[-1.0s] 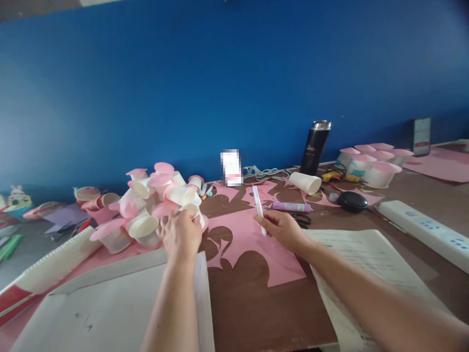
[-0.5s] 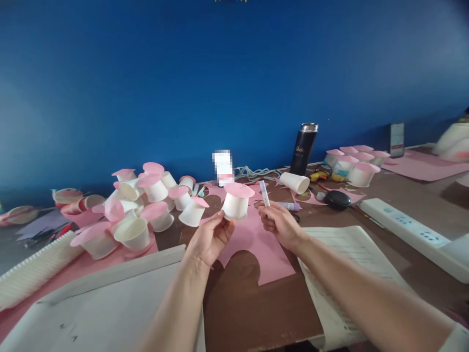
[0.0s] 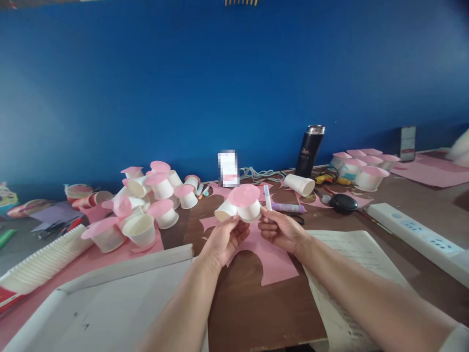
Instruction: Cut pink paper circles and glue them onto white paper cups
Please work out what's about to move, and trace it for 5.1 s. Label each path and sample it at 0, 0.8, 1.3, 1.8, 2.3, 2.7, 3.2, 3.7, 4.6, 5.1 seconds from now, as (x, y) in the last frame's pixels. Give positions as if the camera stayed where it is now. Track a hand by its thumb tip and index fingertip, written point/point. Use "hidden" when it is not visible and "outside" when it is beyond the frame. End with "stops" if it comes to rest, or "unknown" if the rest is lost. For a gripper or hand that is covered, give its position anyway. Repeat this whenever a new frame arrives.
white marker pen: (268, 200) (273, 200) (266, 204) (282, 204) (286, 203) (290, 201) (289, 201) (289, 201) (290, 201) (290, 195)
white paper cup with pink circle: (246, 202) (252, 198) (233, 208) (244, 222) (272, 235) (276, 239) (278, 239) (274, 242) stops
left hand: (239, 215)/(242, 216) (233, 211)/(228, 204) (239, 213)/(229, 204) (247, 226)/(236, 214) (267, 245)/(260, 222) (270, 249)/(259, 224) (270, 248)/(259, 225) (252, 224)/(247, 214) (242, 247)/(241, 235) (242, 217)/(240, 214)
right hand: (262, 209)/(266, 215) (264, 207)/(268, 210) (259, 207)/(257, 215) (278, 192)/(265, 206) (286, 188)/(275, 199) (287, 187)/(277, 200) (287, 188)/(275, 200) (287, 188)/(276, 199) (289, 186)/(275, 198) (296, 185)/(276, 186)

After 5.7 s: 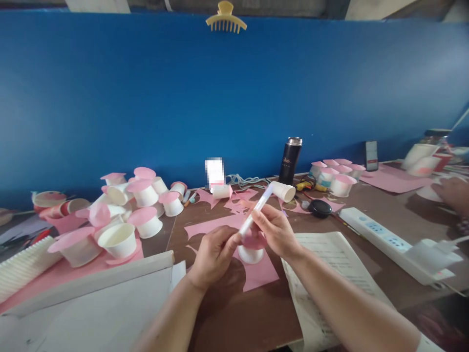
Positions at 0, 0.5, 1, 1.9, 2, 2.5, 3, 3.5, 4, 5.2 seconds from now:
white marker pen: (256, 210) (256, 244) (262, 223) (288, 193) (288, 193) (267, 210) (266, 212) (267, 211) (266, 211) (267, 217)
lavender pen cap: (243, 232) (236, 236) (241, 236) (239, 276) stops
white paper cup with pink circle: (251, 249) (251, 249) (251, 249) (251, 249) (251, 249) (258, 243) (257, 242) (271, 243) (269, 245) (266, 245)
left hand: (238, 234)/(241, 238) (235, 238)/(242, 226) (244, 241)/(235, 248) (239, 267)/(228, 267) (241, 256)/(229, 249) (250, 256)/(240, 237) (247, 257)/(238, 238) (246, 244)/(256, 229) (247, 245)/(257, 233) (249, 247)/(256, 233)
right hand: (252, 211)/(242, 203) (253, 232)/(240, 240) (249, 230)/(245, 239) (288, 181)/(282, 191) (286, 182)/(280, 192) (259, 209)/(263, 218) (258, 214)/(261, 221) (259, 212)/(264, 220) (258, 216)/(260, 223) (260, 228)/(264, 233)

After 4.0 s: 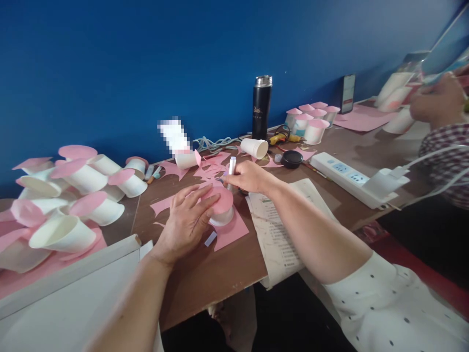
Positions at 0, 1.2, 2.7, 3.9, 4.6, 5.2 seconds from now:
white marker pen: (232, 171) (234, 177) (249, 223) (220, 242) (233, 264) (234, 173)
white paper cup with pink circle: (221, 207) (219, 208) (199, 220) (197, 221) (196, 221) (204, 218)
right hand: (222, 179)/(227, 185) (229, 190)/(233, 194) (239, 223)/(233, 220) (211, 241)/(211, 238) (221, 260)/(209, 251) (226, 177)/(232, 180)

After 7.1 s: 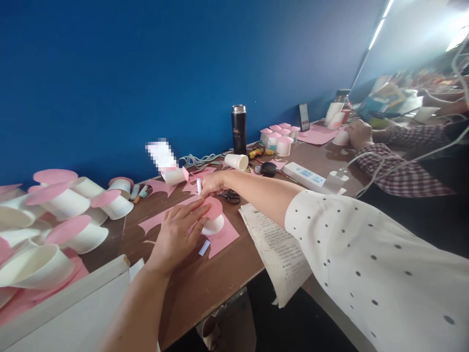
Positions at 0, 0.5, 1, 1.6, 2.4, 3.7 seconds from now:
white marker pen: (199, 188) (219, 189) (234, 204) (236, 239) (249, 194) (227, 183)
left hand: (205, 220)/(211, 206) (205, 220)/(211, 205) (207, 219)/(213, 204) (206, 219)/(213, 204) (204, 219)/(213, 205) (212, 224)/(188, 189)
right hand: (200, 202)/(207, 195) (217, 201)/(217, 198) (228, 213)/(227, 211) (228, 238)/(228, 234) (236, 194)/(234, 192) (218, 183)/(215, 181)

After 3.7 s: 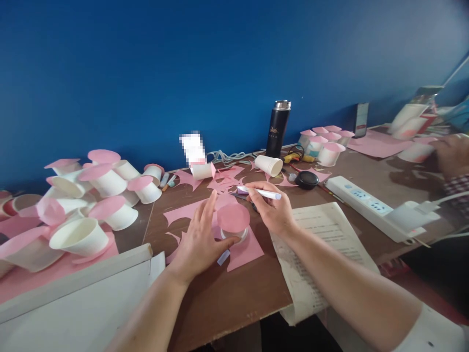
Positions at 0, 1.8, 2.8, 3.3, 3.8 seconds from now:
white marker pen: (260, 193) (252, 200) (251, 197) (244, 204) (240, 209)
lavender pen cap: (224, 257) (224, 257) (222, 252) (215, 221) (219, 221)
white paper cup with pink circle: (234, 222) (165, 204) (159, 208) stops
left hand: (236, 235)/(216, 192) (167, 200)/(142, 191) (223, 252)/(217, 253) (217, 224)/(219, 222) (219, 224)/(221, 222)
right hand: (251, 191)/(246, 187) (242, 202)/(240, 207) (243, 196)/(239, 202) (239, 203)/(236, 213) (233, 210)/(226, 210)

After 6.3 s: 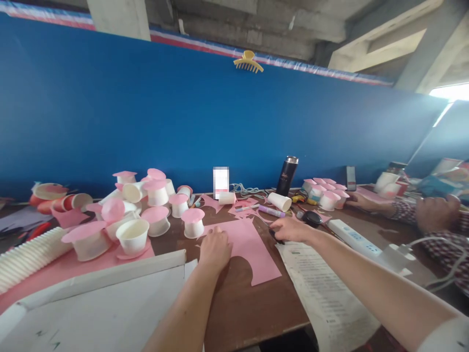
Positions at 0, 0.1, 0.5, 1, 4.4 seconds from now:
black-handled scissors: hidden hidden (252, 233) (269, 229) (241, 230)
pink paper sheet with cutouts: (243, 242) (243, 242) (240, 243) (248, 230) (203, 208)
left hand: (229, 241)/(226, 242) (229, 242)/(226, 243) (229, 242)/(226, 241) (228, 226)/(228, 221) (209, 211)/(203, 227)

